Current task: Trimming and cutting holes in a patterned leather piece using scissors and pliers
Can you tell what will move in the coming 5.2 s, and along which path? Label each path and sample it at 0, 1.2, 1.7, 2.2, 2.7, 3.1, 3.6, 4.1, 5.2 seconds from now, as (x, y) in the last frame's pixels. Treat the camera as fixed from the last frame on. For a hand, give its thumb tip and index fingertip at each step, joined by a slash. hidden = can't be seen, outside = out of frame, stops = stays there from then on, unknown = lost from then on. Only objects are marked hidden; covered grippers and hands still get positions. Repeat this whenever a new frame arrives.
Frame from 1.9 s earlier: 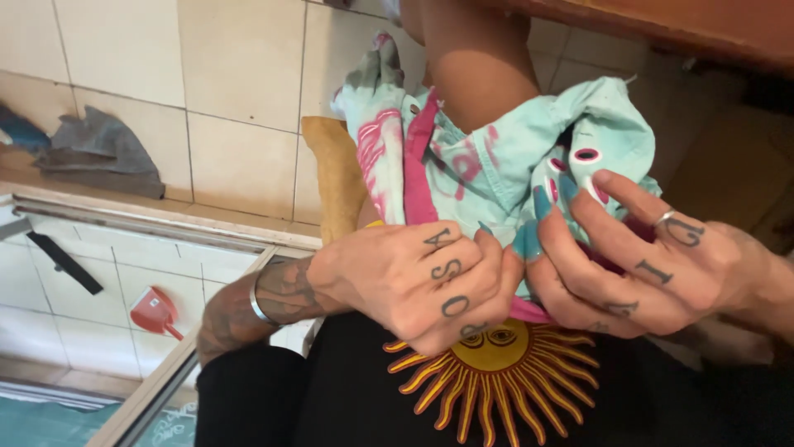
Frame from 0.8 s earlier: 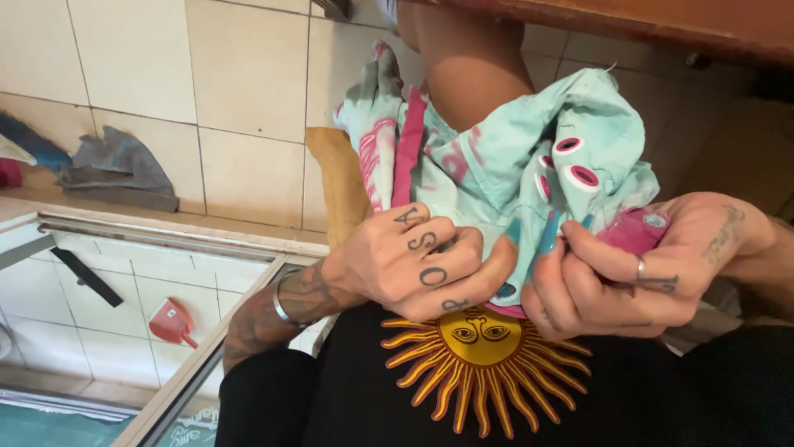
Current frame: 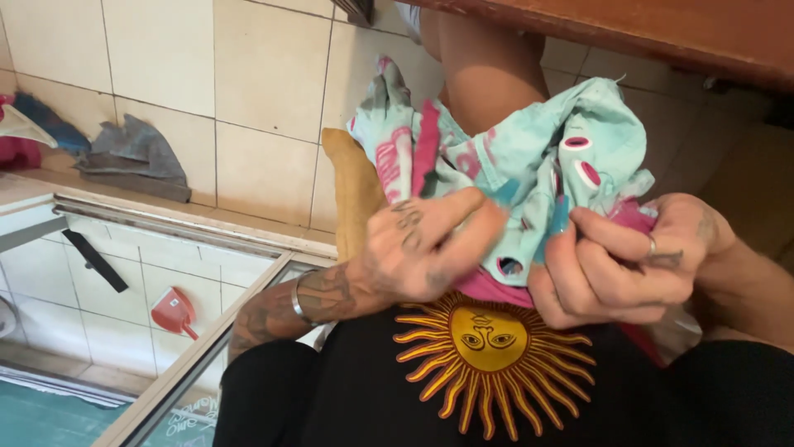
mint and pink patterned garment: (521, 180) (549, 172) (529, 174) (528, 163) (537, 139) (559, 139) (557, 137) (568, 139) (592, 131)
black-handled scissors: hidden hidden hidden hidden (527, 244) (519, 244) (598, 262) (703, 286) (605, 305)
left hand: (480, 244)/(506, 216) (486, 241)/(494, 227) (474, 257)/(495, 227) (481, 250)/(499, 223) (439, 148)/(459, 137) (467, 166)/(470, 137) (495, 163)/(501, 162) (531, 172)/(530, 166) (555, 175)/(557, 168)

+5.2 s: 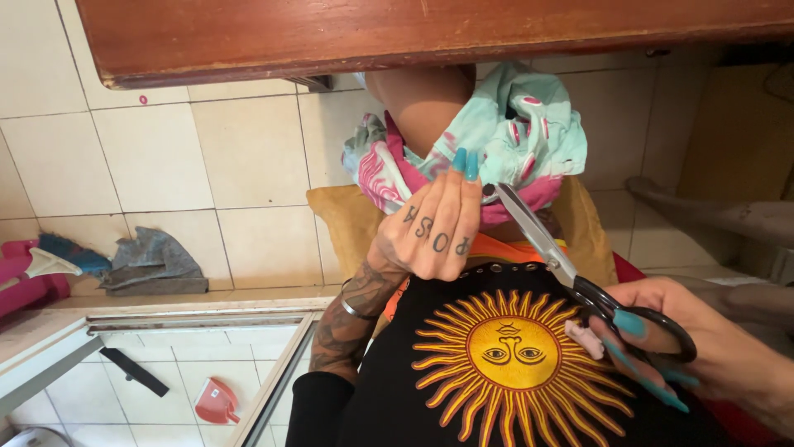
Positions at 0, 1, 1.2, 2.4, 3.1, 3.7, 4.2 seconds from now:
mint and pink patterned garment: (490, 143) (466, 153) (467, 153) (465, 149) (463, 159) (446, 172) (440, 176)
black-handled scissors: (577, 286) (616, 213) (617, 205) (593, 272) (596, 279) (627, 211) (615, 202)
left hand: (473, 187)/(474, 180) (466, 195)/(464, 190) (468, 198)/(466, 191) (472, 207)/(468, 201) (469, 224)/(469, 216) (457, 224)/(456, 216) (462, 227)/(457, 221)
right hand: (595, 319)/(609, 360) (647, 238)/(702, 230) (652, 225)/(725, 226) (650, 304)/(630, 323) (656, 315)/(635, 324) (671, 237)/(695, 193) (654, 230)/(686, 180)

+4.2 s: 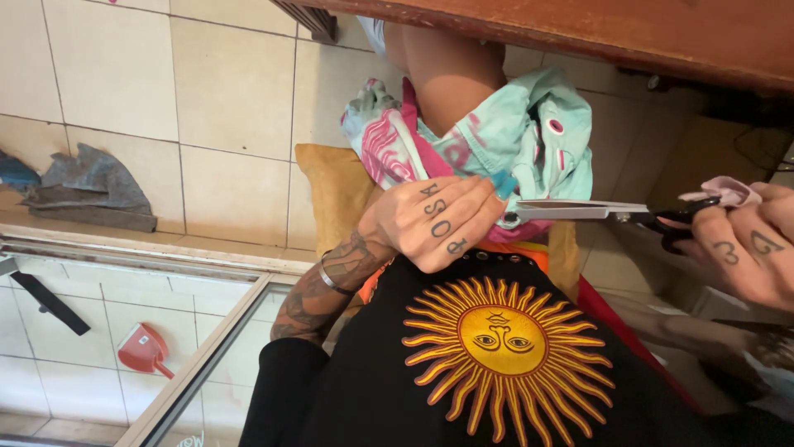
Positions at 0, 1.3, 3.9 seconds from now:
mint and pink patterned garment: (490, 149) (486, 149) (523, 146)
left hand: (503, 208)/(496, 201) (497, 213)/(493, 209) (504, 184)/(495, 183)
right hand: (670, 249)/(709, 206) (648, 237)/(693, 203) (606, 202)/(709, 171)

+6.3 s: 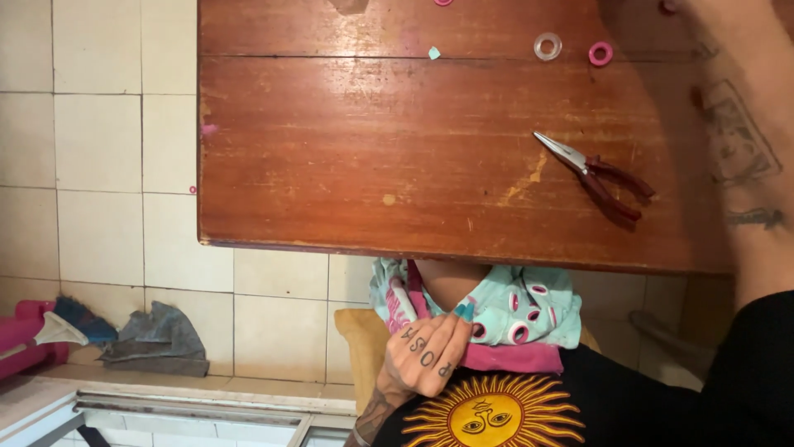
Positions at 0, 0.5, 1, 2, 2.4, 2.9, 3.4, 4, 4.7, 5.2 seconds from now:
mint and pink patterned garment: (496, 310) (511, 323) (533, 338) (517, 324) (488, 334) (469, 345) (476, 339) (489, 329) (479, 327) (477, 326)
white grommet ring: hidden (714, 97) (726, 169) hidden hidden (508, 360) (501, 365) (495, 357) (489, 348) (491, 348)
left hand: (475, 326)/(467, 316) (477, 343)/(477, 339) (493, 369)/(491, 358) (492, 356)/(480, 350) (476, 363)/(472, 361) (479, 380)/(476, 375) (478, 414)/(482, 387) (467, 362)/(463, 337) (486, 377)/(474, 346) (487, 373)/(484, 352)

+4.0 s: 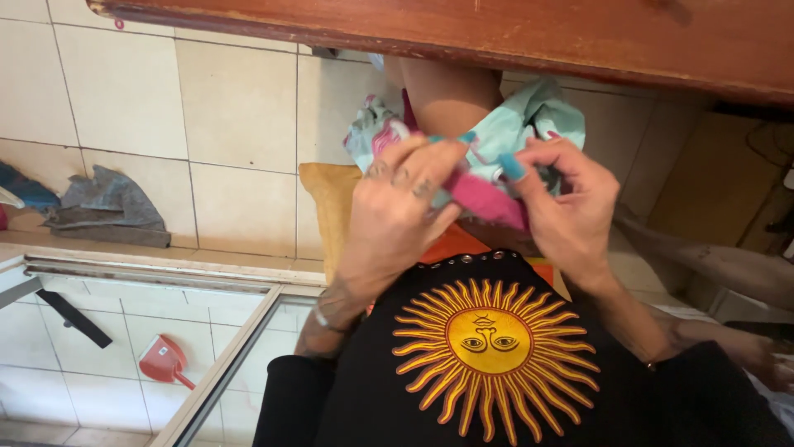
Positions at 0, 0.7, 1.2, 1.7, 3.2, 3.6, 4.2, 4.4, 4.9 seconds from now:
mint and pink patterned garment: (490, 149) (478, 145) (477, 144) (479, 142) (493, 144) (480, 142) (473, 141) stops
white grommet ring: (491, 189) (485, 178) (488, 178) (490, 180) (491, 185) (494, 171) (491, 176) (490, 174) (502, 181)
left hand: (458, 191)/(460, 147) (480, 204)/(470, 167) (484, 194)/(482, 171) (490, 194)/(486, 177) (487, 190)/(496, 193) (483, 177)/(497, 180) (473, 166)/(487, 181) (472, 161)/(484, 178) (485, 172)/(492, 193)
right hand: (509, 161)/(511, 165) (487, 162)/(500, 168) (493, 163)/(501, 167) (505, 162)/(545, 155) (492, 195)/(491, 183) (502, 177)/(492, 175) (487, 189)/(488, 169) (488, 185)/(485, 169) (514, 161)/(508, 177)

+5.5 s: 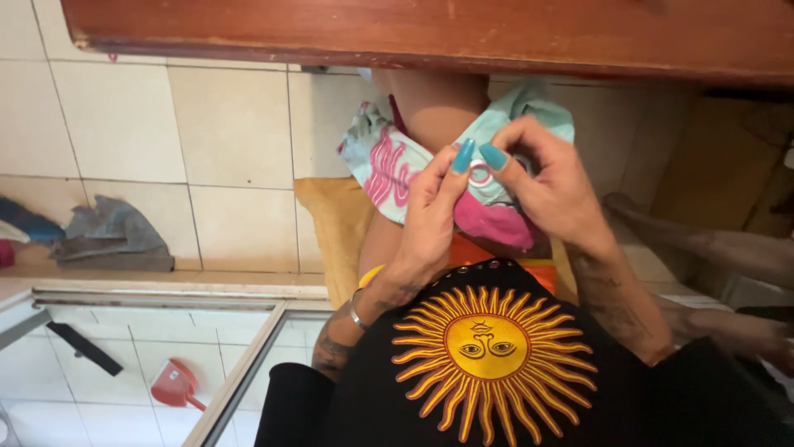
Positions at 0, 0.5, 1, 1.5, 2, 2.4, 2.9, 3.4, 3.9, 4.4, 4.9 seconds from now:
mint and pink patterned garment: (478, 143) (480, 147) (477, 150) (483, 153) (487, 156) (478, 150) (475, 157) (478, 187) (485, 167) (472, 169) (470, 161)
red-handled needle-nose pliers: hidden hidden hidden hidden hidden hidden hidden hidden hidden (678, 20) (564, 218)
white grommet ring: (479, 174) (485, 172) (496, 195) (497, 199) (495, 209) (491, 213) (493, 190) (480, 178) (462, 177) (457, 184) (466, 195)
left hand: (466, 156)/(476, 175) (464, 172)/(475, 187) (483, 185)/(488, 192) (486, 207)/(493, 201) (478, 203)/(477, 209) (480, 215)/(498, 216) (483, 192)/(498, 194) (470, 165)/(472, 188) (455, 163)/(441, 199) (448, 173)/(454, 200) (460, 180)/(453, 206)
right hand: (487, 155)/(492, 154) (487, 187)/(512, 177) (490, 202)/(508, 187) (507, 213)/(510, 193) (518, 216)/(500, 203) (499, 221)/(489, 213) (502, 181)/(493, 193) (485, 157)/(498, 188) (606, 32)/(609, 24) (626, 23)/(607, 22) (574, 242)/(564, 223)

